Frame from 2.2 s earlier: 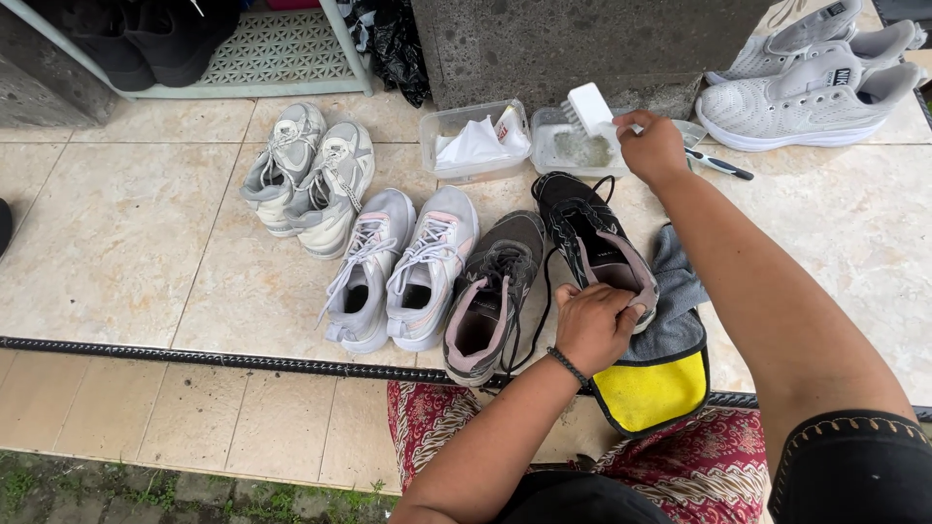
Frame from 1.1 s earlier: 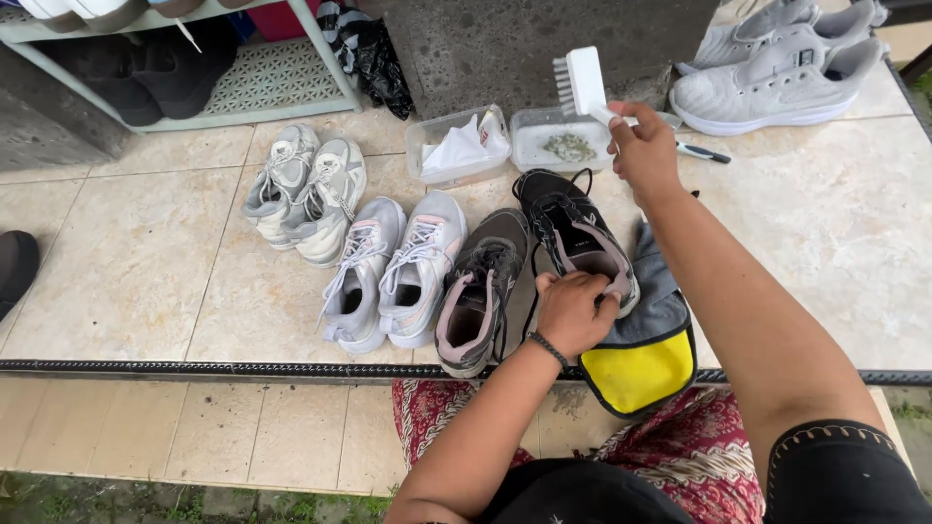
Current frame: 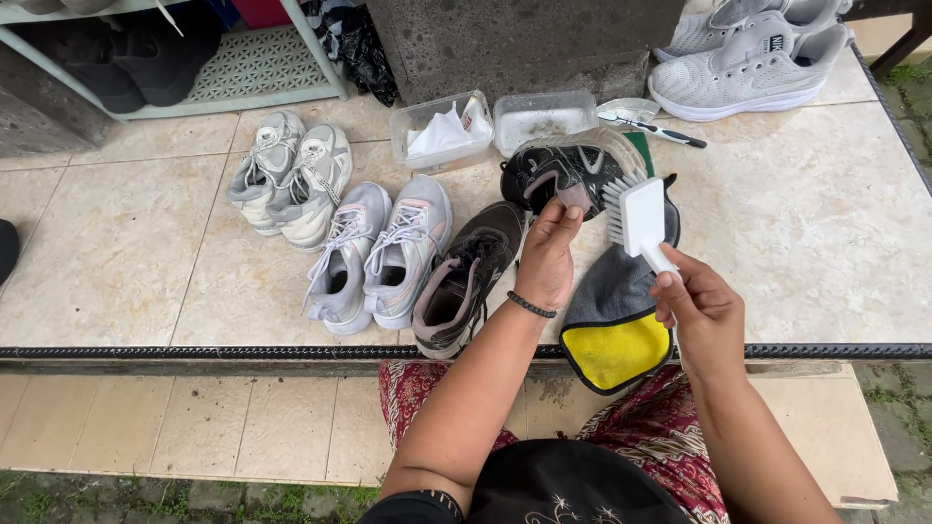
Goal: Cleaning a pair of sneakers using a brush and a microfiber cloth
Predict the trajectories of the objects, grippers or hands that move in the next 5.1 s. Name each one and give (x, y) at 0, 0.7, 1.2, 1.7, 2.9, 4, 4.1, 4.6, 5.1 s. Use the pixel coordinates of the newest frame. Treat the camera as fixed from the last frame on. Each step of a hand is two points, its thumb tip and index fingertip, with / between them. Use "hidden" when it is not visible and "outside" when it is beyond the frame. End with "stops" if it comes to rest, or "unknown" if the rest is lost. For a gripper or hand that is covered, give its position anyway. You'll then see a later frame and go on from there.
white scrub brush: (657, 259) (685, 267) (671, 267) (662, 266) (644, 268) (643, 260) (652, 258) (648, 245) (647, 251)
black sneaker with pink lining: (571, 170) (577, 191) (573, 187) (577, 189) (586, 176) (590, 167) (591, 174) (574, 176) (573, 175)
left hand: (584, 203)/(588, 186) (588, 234)/(591, 230) (583, 224)/(591, 215) (560, 218)/(601, 196) (535, 218)/(602, 186) (556, 171)/(559, 176) (558, 169)/(562, 173) (540, 165)/(541, 174) (542, 169)/(539, 179)
right hand: (664, 277)/(666, 250) (692, 286)/(698, 258) (678, 286)/(685, 258) (662, 286)/(673, 254) (644, 295)/(654, 263) (650, 279)/(654, 250) (658, 278)/(664, 247) (655, 260)/(659, 231) (654, 271)/(657, 240)

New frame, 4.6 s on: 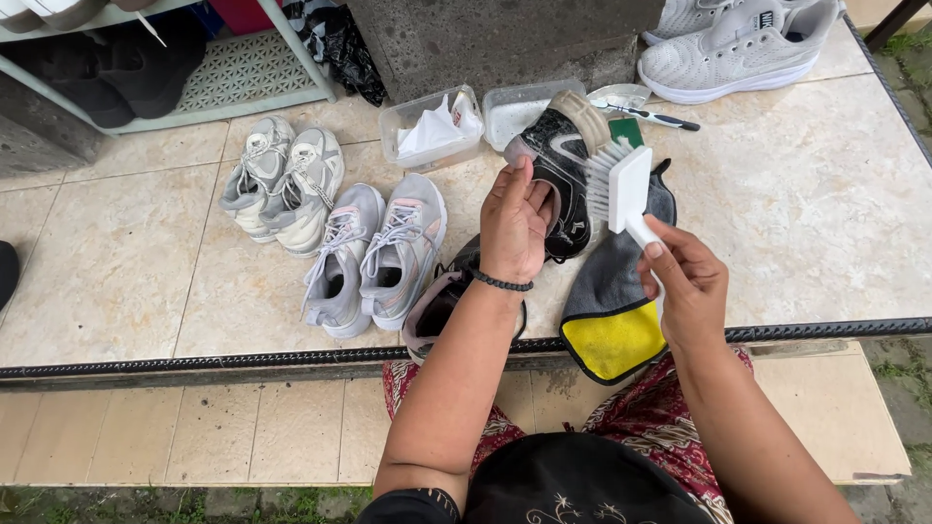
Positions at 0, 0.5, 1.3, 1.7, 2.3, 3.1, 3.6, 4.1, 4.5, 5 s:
white scrub brush: (641, 233) (640, 239) (657, 228) (661, 226) (648, 229) (643, 238) (654, 239) (642, 251) (622, 250) (614, 239)
black sneaker with pink lining: (562, 167) (561, 167) (578, 163) (569, 160) (561, 168) (550, 176) (557, 177) (545, 175) stops
left hand: (527, 157)/(529, 166) (529, 162)/(527, 172) (557, 187)/(555, 180) (551, 188)/(549, 183) (527, 181)/(530, 189) (508, 198)/(505, 199) (518, 200)/(515, 201) (503, 196)/(497, 195) stops
right hand: (648, 247)/(651, 218) (648, 259)/(649, 228) (661, 250)/(666, 222) (666, 247)/(669, 220) (655, 247)/(659, 217) (660, 246)/(644, 229) (673, 247)/(657, 229) (657, 258)/(644, 239) (632, 262)/(624, 241) (627, 250)/(619, 228)

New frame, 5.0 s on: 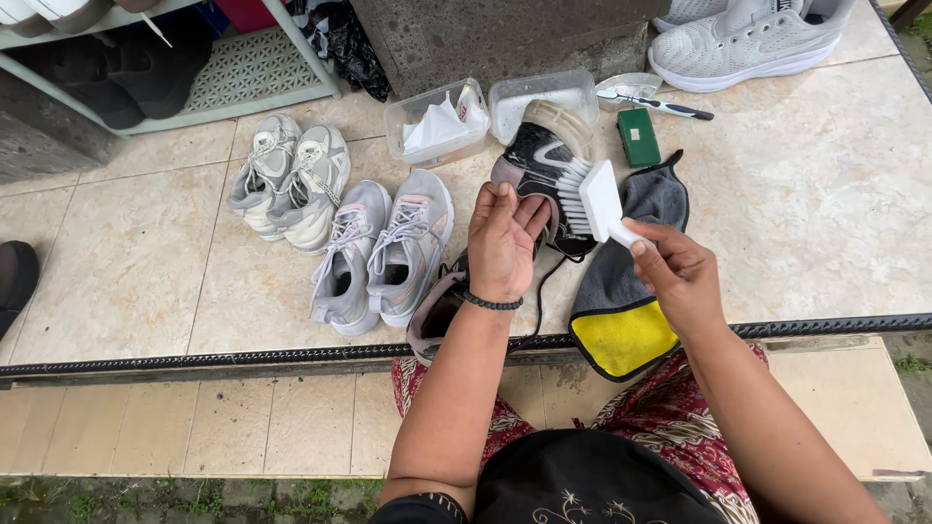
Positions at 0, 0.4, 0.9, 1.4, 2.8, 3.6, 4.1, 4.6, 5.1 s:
white scrub brush: (623, 234) (619, 229) (627, 226) (624, 238) (684, 249) (691, 230) (670, 266) (776, 235) (699, 232)
black sneaker with pink lining: (549, 172) (543, 169) (540, 169) (541, 167) (579, 168) (588, 172) (593, 171) (610, 264) (608, 276)
left hand: (505, 188)/(505, 198) (500, 184)/(502, 196) (501, 186)/(502, 197) (505, 182)/(507, 194) (548, 189)/(547, 202) (572, 209)/(569, 219) (551, 181)/(546, 191) (606, 210)/(608, 227) (592, 214)/(598, 204)
right hand: (637, 246)/(628, 223) (633, 242)/(626, 217) (636, 242)/(637, 211) (627, 254)/(630, 225) (694, 258)/(688, 236) (695, 243)/(696, 218) (680, 282)/(680, 257) (783, 244)/(776, 226) (681, 231)/(689, 232)

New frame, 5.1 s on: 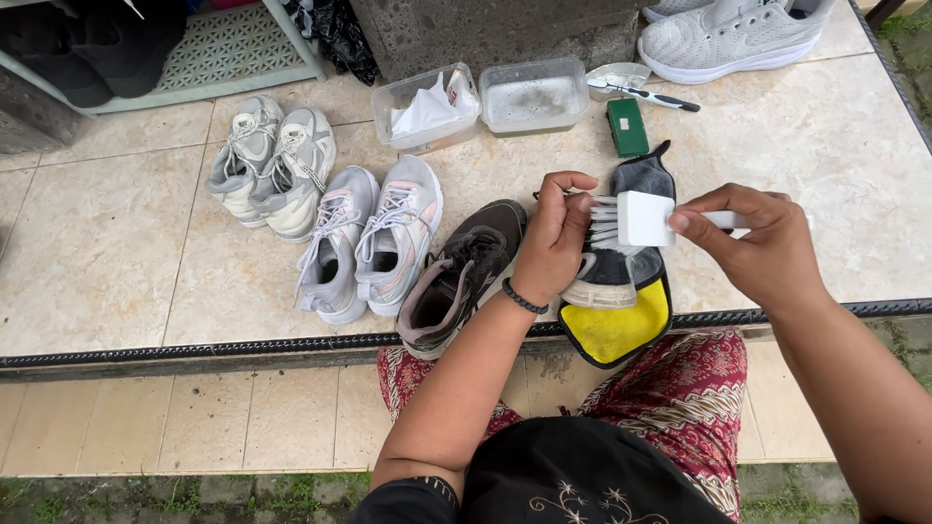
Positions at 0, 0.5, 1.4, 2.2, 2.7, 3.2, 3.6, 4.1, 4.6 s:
white scrub brush: (690, 220) (718, 207) (701, 225) (682, 230) (700, 238) (716, 256) (731, 233) (738, 223) (706, 232)
black sneaker with pink lining: (601, 262) (604, 261) (601, 264) (590, 256) (583, 231) (583, 238) (597, 238) (598, 235) (588, 231)
left hand: (587, 200)/(593, 191) (590, 213)/(585, 198) (596, 216)/(587, 205) (592, 215)/(582, 201) (615, 256)/(623, 251) (610, 293)/(605, 284) (621, 250)/(629, 242) (603, 239)/(607, 240) (608, 235)/(607, 237)
right hand: (673, 218)/(680, 220) (698, 201)/(709, 206) (681, 224)/(691, 225) (660, 234)/(671, 230) (696, 235)/(700, 242) (712, 257)/(716, 258) (711, 227)/(724, 232) (718, 218)/(732, 219) (689, 231)/(706, 225)

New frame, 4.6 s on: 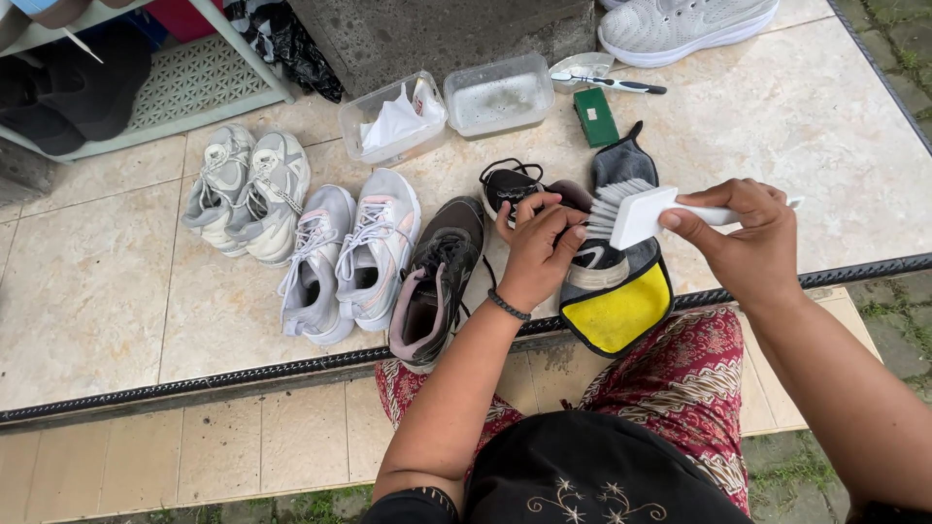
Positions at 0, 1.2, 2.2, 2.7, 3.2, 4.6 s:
white scrub brush: (681, 215) (667, 221) (654, 228) (690, 203) (664, 225) (583, 238)
black sneaker with pink lining: (565, 226) (571, 231) (561, 228) (561, 229) (558, 229) (548, 205)
left hand: (584, 229)/(585, 229) (579, 228)/(585, 228) (573, 243)/(581, 228) (564, 236)/(575, 231) (564, 236)/(575, 232) (527, 283)/(509, 268)
right hand: (665, 217)/(681, 208) (649, 226)/(661, 216) (629, 236)/(643, 221) (663, 202)/(680, 198) (638, 230)/(654, 220) (567, 254)/(577, 235)

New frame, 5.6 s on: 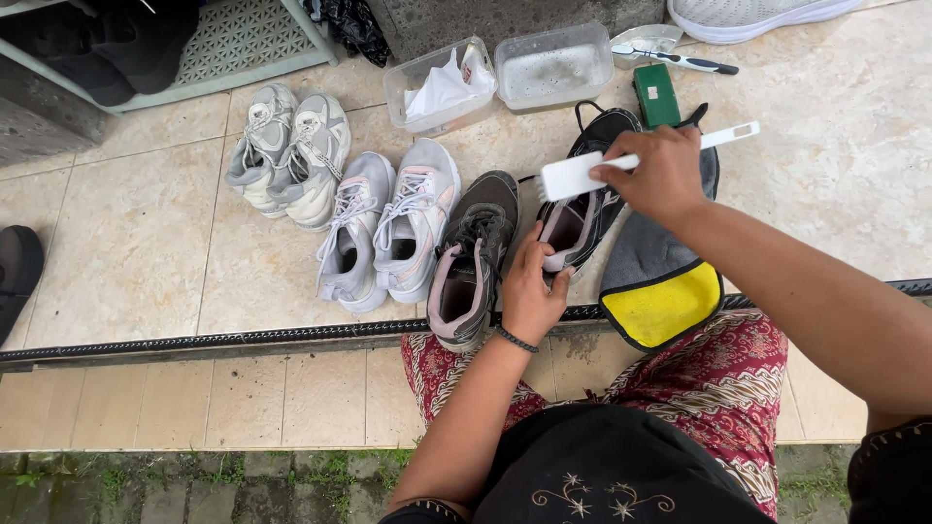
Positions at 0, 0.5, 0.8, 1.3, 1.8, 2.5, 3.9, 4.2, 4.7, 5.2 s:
white scrub brush: (626, 162) (678, 113) (625, 61) (545, 96) (541, 104) stops
left hand: (568, 266)/(550, 254) (568, 263)/(550, 252) (573, 265)/(555, 257) (576, 266)/(557, 253) (578, 265)/(556, 252) (597, 262)/(575, 247) (604, 257)/(584, 245) (605, 258)/(586, 243) (606, 258)/(584, 244) (607, 232)/(569, 209)
right hand: (599, 174)/(612, 160) (646, 119)/(665, 113) (624, 75)/(633, 55) (540, 93)/(550, 86) (704, 132)/(700, 126) (733, 151)/(733, 156) (611, 204)/(603, 181) (605, 200)/(599, 173) (603, 197)/(598, 176) (614, 191)/(604, 186)

